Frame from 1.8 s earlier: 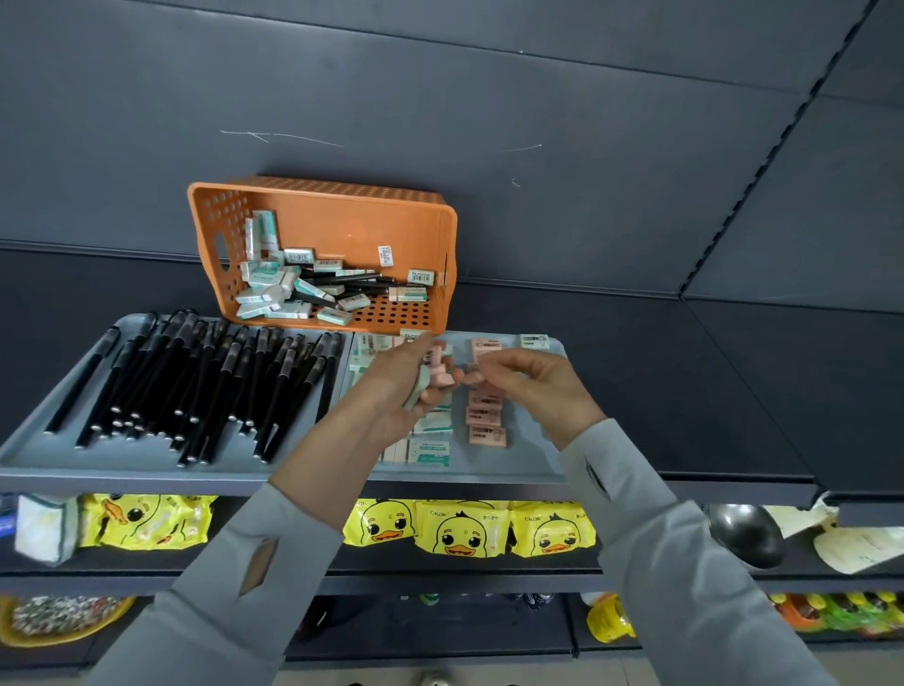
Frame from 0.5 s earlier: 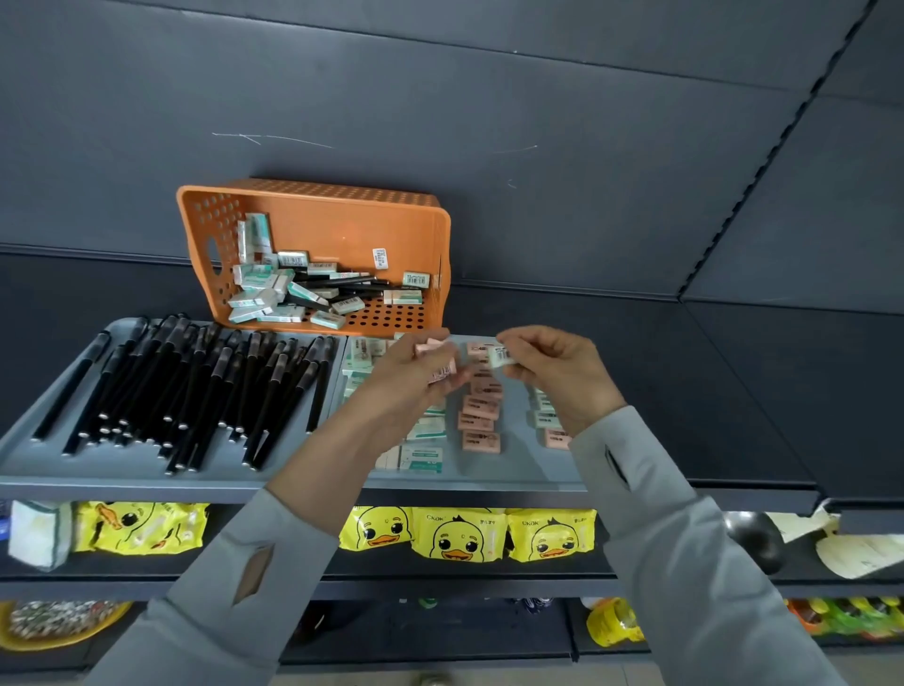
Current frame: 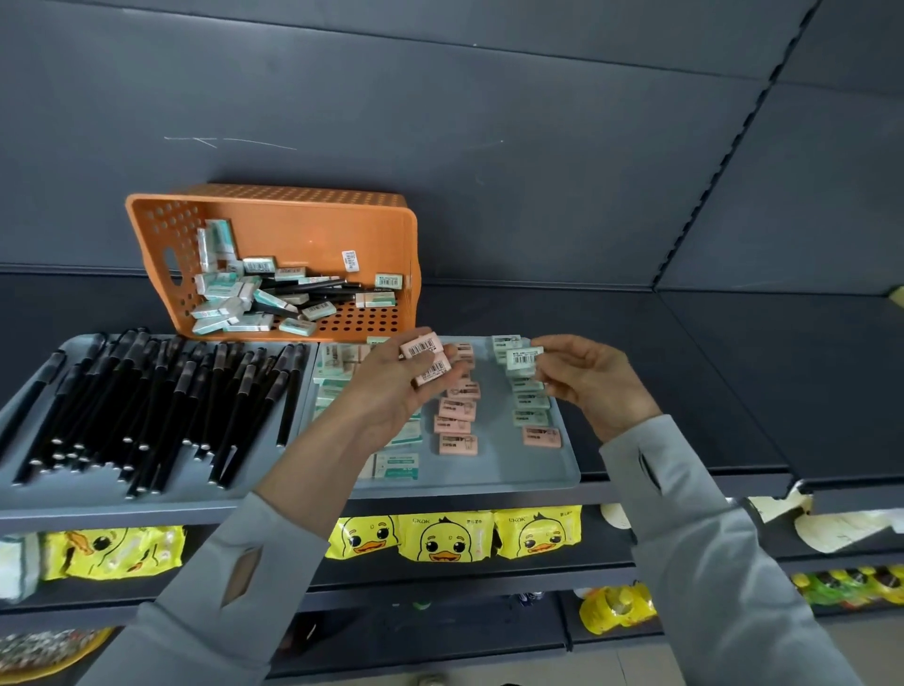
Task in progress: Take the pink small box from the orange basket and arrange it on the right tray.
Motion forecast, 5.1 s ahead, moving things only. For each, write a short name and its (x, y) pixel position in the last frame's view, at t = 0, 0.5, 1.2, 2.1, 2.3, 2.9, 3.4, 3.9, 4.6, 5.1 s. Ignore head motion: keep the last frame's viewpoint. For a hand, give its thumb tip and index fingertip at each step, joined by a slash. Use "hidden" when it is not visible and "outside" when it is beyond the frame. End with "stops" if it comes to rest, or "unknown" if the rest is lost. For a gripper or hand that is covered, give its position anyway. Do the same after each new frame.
small pale green box: (523, 359) (544, 360) (522, 376) (524, 379) (524, 379) (524, 379) (524, 379) (524, 379) (524, 379) hidden
small pink box: (420, 345) (438, 343) (436, 340) (484, 337) (489, 336) (503, 352) (463, 362) (452, 374) (457, 376) hidden
small pink box: hidden hidden hidden (429, 348) (401, 337) (387, 337) (388, 342) (382, 341) (477, 347) (451, 364)
small pink box: (432, 369) (448, 365) (450, 361) (449, 359) (429, 341) (418, 339) (419, 343) (414, 339) (400, 338) (413, 343)
left hand: (436, 355)/(437, 335) (453, 364)/(454, 334) (450, 354)/(452, 337) (439, 358)/(431, 317) (417, 351)/(418, 338) (403, 343)/(404, 331) (406, 353)/(407, 334) (403, 354)/(402, 330) (398, 347)/(402, 335) (408, 358)/(405, 344)
right hand: (538, 362)/(531, 347) (547, 377)/(543, 353) (515, 387)/(510, 372) (487, 344)/(485, 329) (494, 355)/(490, 325) (512, 350)/(514, 340) (473, 350)/(459, 348) (448, 357)/(441, 349) (482, 340)/(469, 327) (439, 329)/(426, 336)

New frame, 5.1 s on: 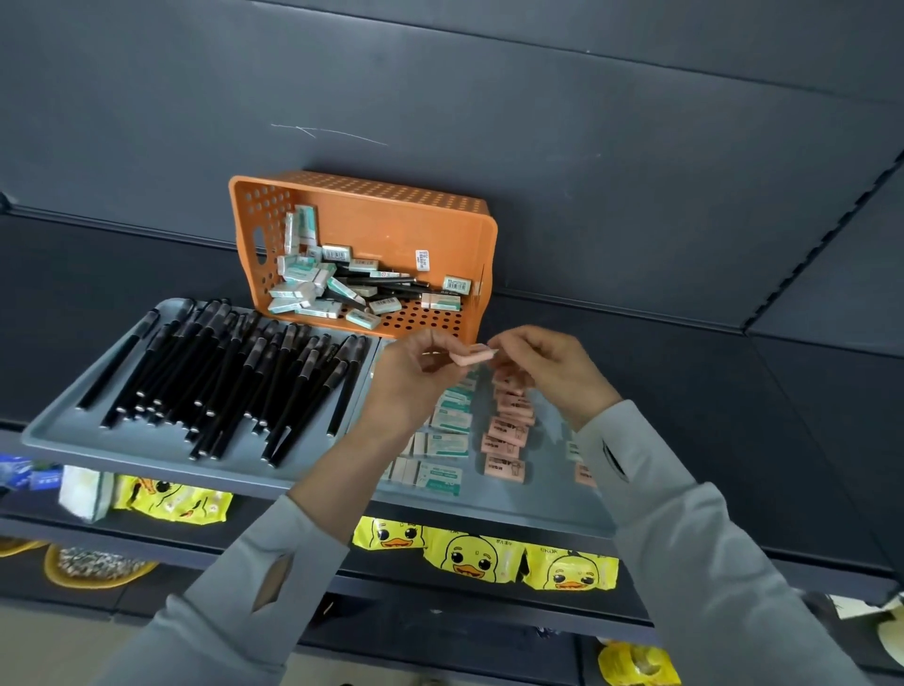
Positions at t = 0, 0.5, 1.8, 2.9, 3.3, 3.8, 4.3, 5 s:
small pink box: (475, 355) (511, 355) hidden hidden hidden hidden hidden hidden
bunch of green-and-white boxes: (307, 290) (307, 290) (307, 290) (320, 286) (319, 286) (321, 259) (331, 268) (325, 258)
left hand: (467, 370)/(467, 355) (470, 366)/(485, 332) (304, 305)/(314, 260) (326, 315)/(341, 264) (326, 307)/(338, 274) (339, 283)/(329, 253) (339, 296)/(331, 255) (343, 252)/(344, 254)
right hand: (503, 345)/(488, 349) (528, 361)/(521, 335) (409, 282)/(389, 272) (365, 285)/(371, 285) (367, 272)/(357, 254) (404, 257)/(408, 249) (387, 312)/(410, 299) (398, 242)/(413, 259)

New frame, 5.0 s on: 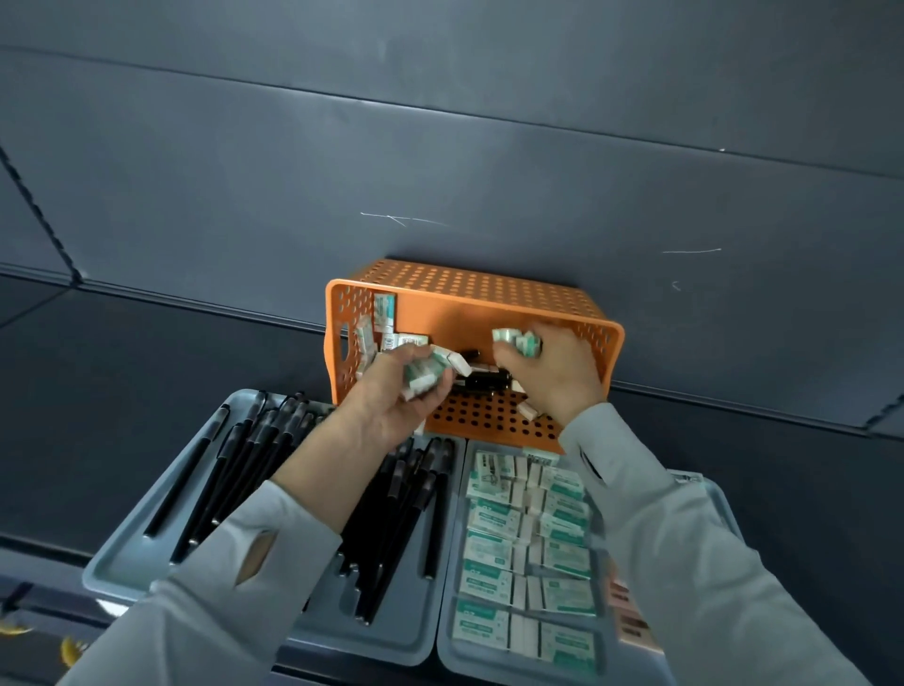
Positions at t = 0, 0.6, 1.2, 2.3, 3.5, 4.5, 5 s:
bunch of green-and-white boxes: (431, 371) (450, 378) (459, 410) (627, 482) (455, 425) (432, 451) (445, 461)
small pale green box: (517, 341) (499, 347) (543, 404) (714, 496) hidden hidden hidden
green-and-white box: hidden (465, 361) (470, 383) (640, 457) (597, 439) hidden hidden
left hand: (436, 351)/(435, 351) (447, 341)/(465, 355) (466, 375)/(461, 378) (650, 466)/(617, 448) (458, 399)/(456, 392) (435, 430)/(437, 413) (449, 439)/(452, 428)
right hand: (497, 342)/(512, 359) (499, 352)/(480, 330) (547, 409)/(530, 386) (720, 503)/(717, 485) (616, 433)/(598, 408) (479, 463)/(493, 450) (558, 466)/(542, 456)

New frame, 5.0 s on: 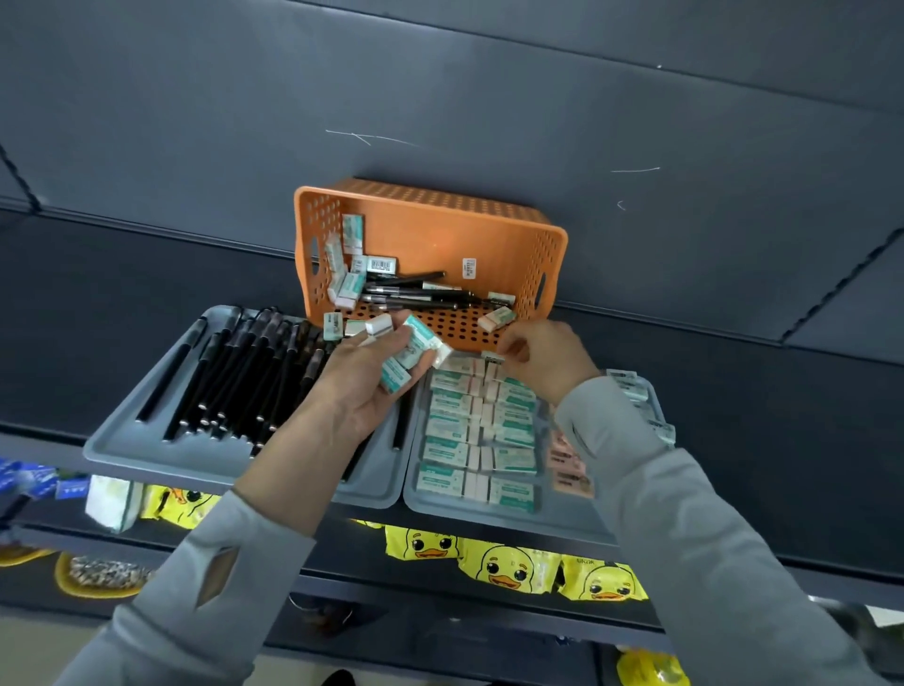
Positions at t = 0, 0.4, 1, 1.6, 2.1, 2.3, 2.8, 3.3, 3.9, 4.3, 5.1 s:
bunch of green-and-white boxes: (408, 349) (408, 347) (443, 349) (455, 362) (442, 358) (439, 349) (525, 361) (564, 372) (557, 373) (557, 375) (589, 386)
small pale green box: (493, 355) (509, 361) (534, 370) (518, 346) (504, 325) (499, 316) (669, 339) (669, 380) (649, 395) (654, 409) hidden
small pale green box: hidden hidden hidden (465, 325) (452, 325) (446, 313) (538, 325) (576, 338) (569, 340) (571, 342) (632, 351)
left hand: (413, 332)/(415, 321) (413, 329)/(415, 317) (449, 332)/(453, 321) (467, 333)/(463, 334) (453, 335)/(449, 335) (447, 324)/(447, 326) (536, 337)/(537, 332) (574, 352)/(574, 349) (568, 355)/(563, 354) (569, 356)/(562, 355) (615, 363)/(605, 366)
right hand: (511, 364)/(497, 357) (508, 357)/(500, 364) (535, 388)/(513, 366) (511, 328)/(495, 317) (503, 352)/(474, 351) (508, 324)/(497, 308) (689, 342)/(679, 329) (677, 390)/(676, 369) (656, 390)/(651, 383) (648, 394)/(630, 376) (643, 346)/(641, 337)

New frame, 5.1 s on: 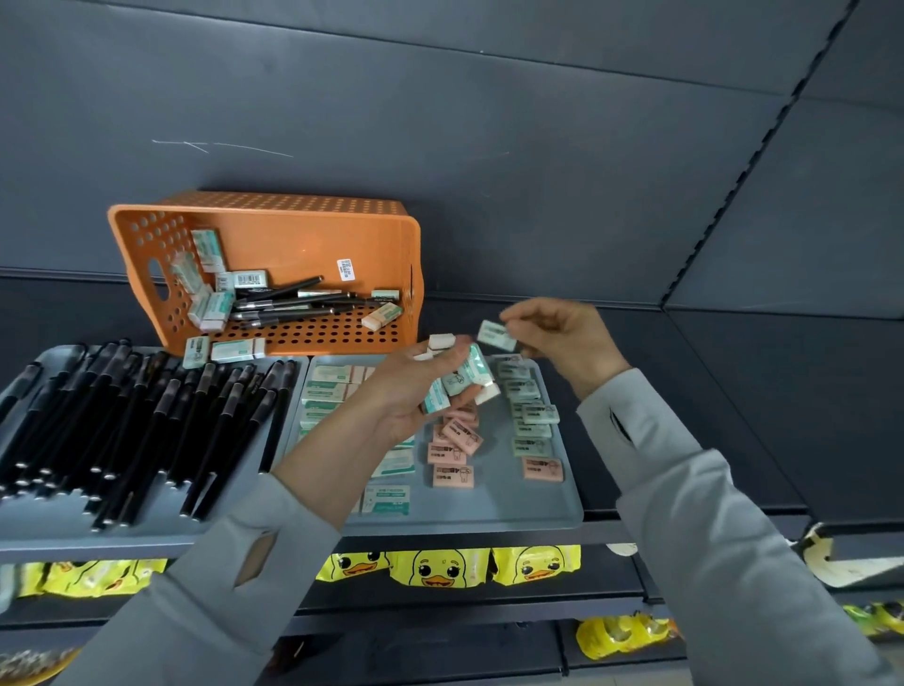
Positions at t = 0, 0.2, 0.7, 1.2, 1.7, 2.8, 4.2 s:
bunch of green-and-white boxes: (458, 376) (434, 365) (414, 367) (257, 364) (226, 375) (291, 384) (337, 369)
small pale green box: (497, 335) (532, 342) hidden hidden hidden hidden hidden
green-and-white box: (477, 368) (450, 352) (438, 347) (415, 335) (310, 417) hidden hidden
small pale green box: hidden hidden hidden hidden hidden (321, 382) (412, 367)
green-and-white box: hidden hidden hidden hidden hidden (266, 367) (323, 359)
green-and-white box: hidden hidden hidden hidden hidden (297, 404) (348, 377)
left hand: (475, 350)/(473, 353) (442, 344)/(448, 336) (427, 342)/(428, 331) (265, 343)/(267, 322) (215, 327)/(232, 334) (306, 376)/(314, 352) (306, 330)/(350, 344)
right hand: (508, 328)/(503, 320) (542, 334)/(540, 328) (451, 345)/(445, 351) (420, 341)/(406, 309) (310, 439)/(298, 421) (390, 461)/(389, 437) (419, 370)/(419, 363)

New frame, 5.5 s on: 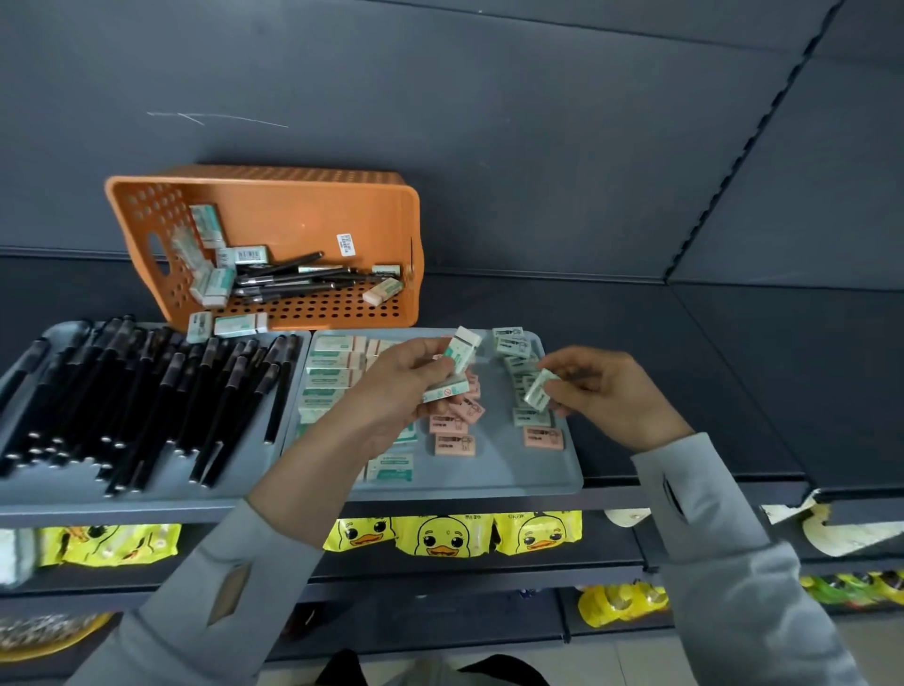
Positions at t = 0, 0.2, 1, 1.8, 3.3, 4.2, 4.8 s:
small pale green box: (540, 389) (528, 404) hidden hidden hidden hidden hidden
green-and-white box: (460, 349) (464, 352) (418, 368) (391, 389) hidden hidden hidden
green-and-white box: (445, 389) (444, 393) (314, 371) (297, 426) hidden hidden hidden
small pale green box: (199, 327) (199, 327) (199, 327) (199, 327) hidden (275, 315) (354, 353)
green-and-white box: (240, 324) (240, 324) (240, 324) (240, 324) (240, 324) (383, 344) hidden
left hand: (451, 361)/(463, 346) (455, 367)/(464, 352) (307, 370)/(309, 339) (303, 401)/(294, 397) (194, 329)/(211, 308) (273, 324)/(283, 294) (370, 364)/(361, 352)
right hand: (547, 387)/(539, 372) (539, 404)/(546, 400) (420, 377)/(406, 355) (390, 409)/(392, 383) (281, 308)/(267, 300) (404, 351)/(388, 354) (368, 347)/(371, 349)

